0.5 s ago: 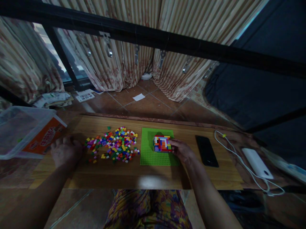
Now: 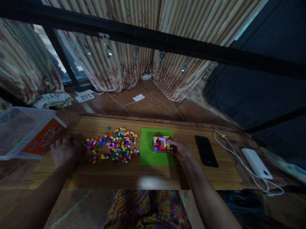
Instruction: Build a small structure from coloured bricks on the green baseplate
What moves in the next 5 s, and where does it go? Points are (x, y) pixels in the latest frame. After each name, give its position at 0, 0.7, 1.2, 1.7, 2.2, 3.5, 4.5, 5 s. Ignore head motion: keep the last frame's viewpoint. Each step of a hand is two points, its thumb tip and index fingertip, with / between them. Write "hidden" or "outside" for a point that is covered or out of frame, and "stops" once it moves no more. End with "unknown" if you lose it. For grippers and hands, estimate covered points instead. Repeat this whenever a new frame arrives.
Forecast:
small white brick: (138, 151) (138, 151) (138, 151) (138, 151) (138, 151) (137, 153) (149, 181) hidden
left hand: (75, 141)/(71, 139) (75, 141)/(70, 139) (75, 141)/(71, 139) (75, 141)/(71, 139) (75, 142)/(71, 139) (75, 143)/(73, 140) (147, 184)/(147, 181) unknown
right hand: (168, 141)/(169, 142) (170, 139)/(170, 144) (170, 139)/(170, 143) (169, 138)/(169, 143) (161, 143)/(163, 134) (139, 154)/(139, 155) (154, 185)/(150, 185) (161, 207)/(157, 209)

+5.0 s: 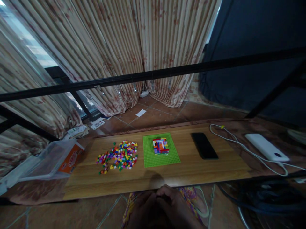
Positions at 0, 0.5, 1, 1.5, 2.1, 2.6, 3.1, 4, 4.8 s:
small white brick: hidden hidden hidden hidden (158, 170) (161, 166) (169, 152) (167, 144) hidden
right hand: (159, 199)/(156, 201) (174, 164)/(172, 160) (172, 150)/(173, 147) (170, 146)/(171, 145) (176, 153)/(176, 155) (159, 168)/(160, 170) (169, 152)/(169, 155) (166, 143)/(168, 147) (165, 143)/(168, 144)

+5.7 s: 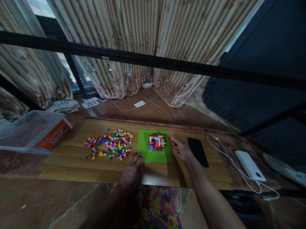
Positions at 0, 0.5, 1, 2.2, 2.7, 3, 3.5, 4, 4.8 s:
small white brick: hidden (168, 146) (168, 146) (165, 153) (165, 152) (167, 150) (162, 144) (164, 145) hidden
right hand: (170, 139)/(170, 143) (168, 147)/(168, 145) (168, 147)/(168, 148) (168, 151)/(169, 151) (168, 151)/(168, 151) (167, 148)/(167, 149) (162, 146)/(163, 145) stops

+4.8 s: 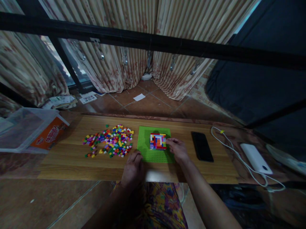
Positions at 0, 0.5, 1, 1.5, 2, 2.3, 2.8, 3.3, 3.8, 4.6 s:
small purple brick: hidden hidden (177, 147) (175, 148) (175, 149) (172, 148) (168, 143) (166, 144) (160, 144) hidden

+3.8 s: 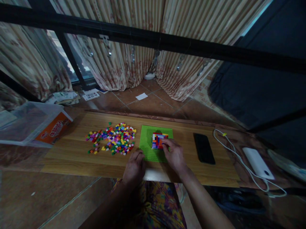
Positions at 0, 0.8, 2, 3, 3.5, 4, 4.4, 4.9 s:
small coloured brick: hidden hidden hidden hidden (131, 143) (152, 155) (163, 146) (157, 136)
left hand: (141, 161)/(146, 159) (142, 161)/(146, 159) (142, 161)/(146, 159) (146, 166)/(149, 162) (145, 165)/(148, 162) stops
right hand: (165, 144)/(160, 142) (165, 145)/(160, 139) (165, 149)/(161, 143) (137, 144)/(132, 145) (134, 145)/(131, 146) (153, 154)/(153, 152) (165, 146)/(163, 145) (164, 144)/(155, 135)

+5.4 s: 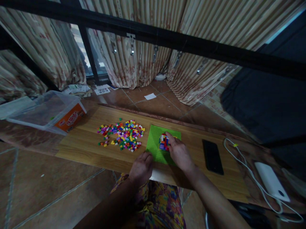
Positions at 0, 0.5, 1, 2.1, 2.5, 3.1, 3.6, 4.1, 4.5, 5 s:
right hand: (172, 146)/(165, 133) (173, 152)/(168, 145) (173, 152)/(168, 145) (175, 152)/(171, 145) (174, 151)/(171, 144) (177, 149)/(172, 141) (177, 152)/(170, 141) (155, 152)/(150, 150) (143, 144)/(139, 145) (141, 143)/(139, 145)

